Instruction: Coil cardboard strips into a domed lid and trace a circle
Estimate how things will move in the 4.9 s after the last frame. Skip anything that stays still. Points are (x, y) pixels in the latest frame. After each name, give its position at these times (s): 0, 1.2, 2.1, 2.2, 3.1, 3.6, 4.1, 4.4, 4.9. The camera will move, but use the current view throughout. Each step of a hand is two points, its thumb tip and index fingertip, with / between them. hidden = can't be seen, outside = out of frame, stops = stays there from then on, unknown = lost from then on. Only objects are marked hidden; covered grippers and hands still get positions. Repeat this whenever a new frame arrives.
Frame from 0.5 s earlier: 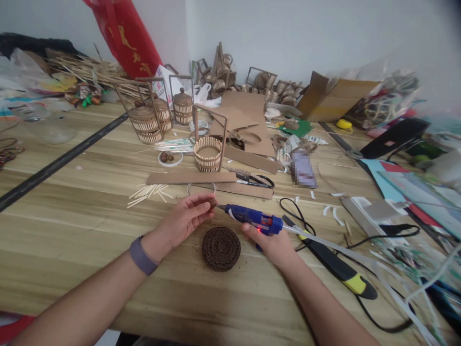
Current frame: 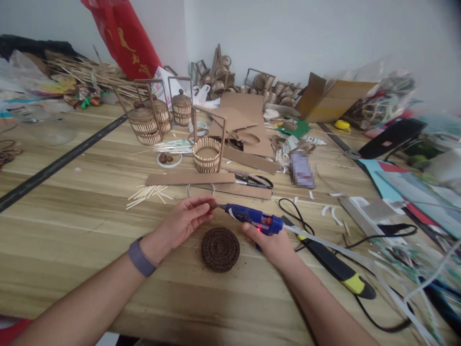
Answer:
blue hot glue gun: (256, 219) (257, 218) (257, 217) (258, 213) (287, 190) (285, 192) (285, 191) (291, 191) (288, 187)
brown wooden bead: (212, 204) (212, 204) (210, 201) (209, 201) (217, 216) hidden hidden hidden hidden
left hand: (214, 207)/(214, 197) (214, 207)/(213, 199) (211, 203)/(211, 196) (209, 201)/(209, 195) (216, 219)/(219, 209) (219, 247)/(224, 248) (223, 248)/(227, 252) stops
right hand: (238, 222)/(242, 228) (239, 222)/(240, 225) (240, 220)/(241, 224) (248, 215)/(244, 219) (273, 201)/(275, 190) (271, 200)/(274, 191) (272, 199)/(273, 190) (277, 195)/(284, 194) (278, 187)/(283, 186)

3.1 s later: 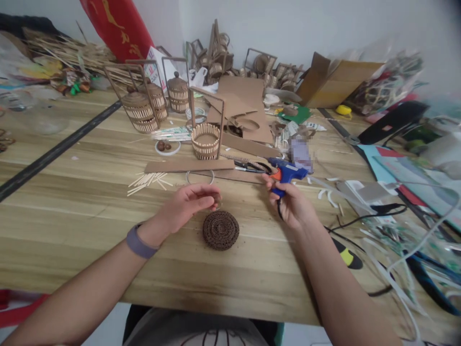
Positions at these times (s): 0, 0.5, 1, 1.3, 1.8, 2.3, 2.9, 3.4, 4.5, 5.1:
coiled cardboard lid: (220, 230) (220, 230) (220, 230) (220, 230) (220, 230) (225, 229) (227, 202) (225, 206) stops
brown wooden bead: (217, 200) hidden hidden hidden hidden hidden (230, 203) (226, 210) stops
left hand: (216, 202)/(219, 194) (220, 229)/(224, 230) (223, 230)/(227, 234) (224, 231)/(227, 235) (223, 231)/(227, 235) (223, 227)/(228, 228) (220, 198)/(220, 189) (223, 206)/(225, 209) (224, 203)/(227, 207) (225, 207)/(226, 200)
right hand: (272, 186)/(274, 175) (270, 185)/(273, 176) (270, 184)/(272, 176) (275, 181)/(282, 179) (277, 173)/(281, 172) (260, 187)/(261, 186) (236, 197)/(230, 195) (232, 203)/(226, 200) (234, 200)/(227, 211) (234, 202)/(226, 202)

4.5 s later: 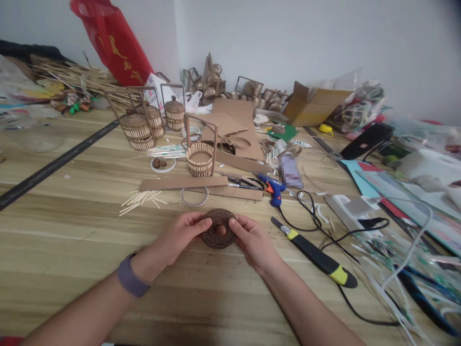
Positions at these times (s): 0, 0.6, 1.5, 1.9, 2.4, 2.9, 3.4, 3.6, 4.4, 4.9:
brown wooden bead: (221, 231) (221, 229) (223, 233) (224, 229) (225, 228) (226, 227) (223, 221) (221, 224) (221, 237) (223, 235)
left hand: (217, 221)/(221, 225) (218, 226)/(220, 218) (216, 221)/(220, 223) (218, 227)/(220, 217) (219, 226)/(220, 217) (218, 228)/(221, 219) (215, 221)/(218, 215) (213, 216)/(217, 214) (217, 220)/(218, 223) (218, 226)/(218, 216)
right hand: (228, 219)/(221, 229) (228, 220)/(220, 220) (235, 215)/(223, 223) (231, 218)/(221, 223) (232, 217)/(225, 228) (234, 216)/(226, 225) (237, 214)/(226, 216) (234, 215)/(224, 219) (232, 216)/(222, 226) (229, 219)/(221, 226)

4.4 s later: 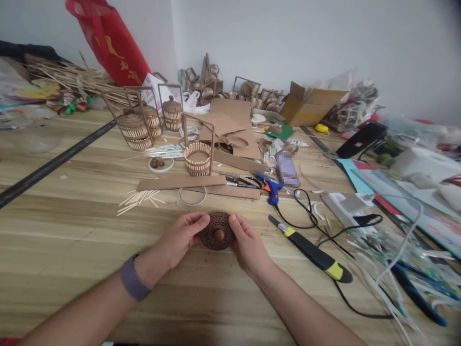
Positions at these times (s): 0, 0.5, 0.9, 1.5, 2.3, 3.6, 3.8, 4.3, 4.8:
coiled cardboard lid: (218, 231) (218, 229) (221, 226) (219, 224) (217, 220) (220, 224) (222, 233) (219, 231) (220, 229)
brown wooden bead: (219, 235) (220, 232) (224, 228) (222, 226) (220, 221) (223, 229) (224, 239) stops
left hand: (215, 218)/(216, 221) (216, 224)/(216, 215) (217, 222)/(219, 217) (216, 221)/(217, 216) (215, 222)/(214, 212) (216, 220)/(220, 220) (220, 225)/(220, 221) (217, 218)/(216, 223) (219, 227)/(221, 225)
right hand: (230, 214)/(221, 224) (227, 217)/(219, 224) (231, 213)/(221, 219) (229, 217)/(221, 216) (226, 218)/(221, 214) (234, 210)/(225, 217) (231, 213)/(227, 224) (229, 214)/(225, 225) (228, 216)/(225, 228)

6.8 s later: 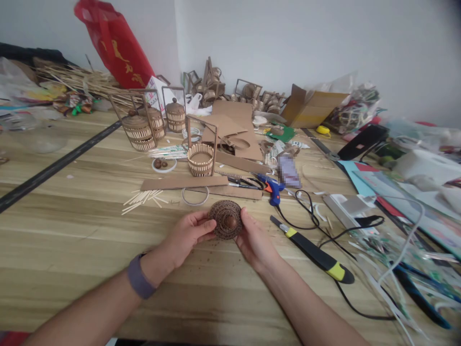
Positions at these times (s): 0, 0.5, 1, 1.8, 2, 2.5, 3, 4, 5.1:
coiled cardboard lid: (226, 219) (223, 221) (222, 226) (220, 228) (221, 227) (221, 226) (219, 225) (221, 219) (219, 215)
brown wooden bead: (230, 221) (225, 224) (224, 232) (223, 234) (225, 233) (223, 229) (221, 227) (223, 218) hidden
left hand: (221, 223)/(223, 216) (217, 217)/(220, 211) (216, 215)/(219, 217) (220, 221)/(219, 214) (221, 222)/(220, 214) (221, 223)/(220, 215) (220, 223)/(220, 213) (212, 210)/(215, 208) (214, 211)/(215, 207)
right hand: (241, 207)/(227, 210) (237, 209)/(225, 215) (236, 213)/(229, 220) (230, 216)/(222, 226) (231, 215)/(222, 225) (232, 214)/(221, 223) (227, 221)/(222, 223) (234, 213)/(226, 217) (227, 221)/(218, 222)

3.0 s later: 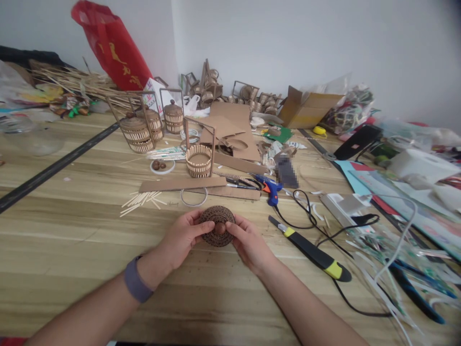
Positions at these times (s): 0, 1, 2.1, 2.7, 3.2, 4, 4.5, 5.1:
coiled cardboard lid: (218, 226) (219, 219) (217, 216) (197, 193) (200, 216) stops
brown wooden bead: (220, 228) (222, 218) hidden hidden (201, 213) stops
open woven basket with tall handle: (199, 157) (199, 157) (199, 157) (199, 157) (199, 157) (189, 157) stops
left hand: (219, 223)/(218, 214) (210, 211)/(214, 209) (213, 212)/(213, 208) (190, 184)/(196, 181) (198, 187)/(202, 182) (181, 123)/(186, 122) (189, 166)/(189, 161) (185, 164)/(184, 168)
right hand: (225, 222)/(221, 224) (233, 214)/(225, 218) (226, 222)/(217, 223) (233, 215)/(217, 222) (237, 213)/(221, 221) (234, 213)/(219, 223) (230, 215)/(217, 225) (227, 217)/(216, 226)

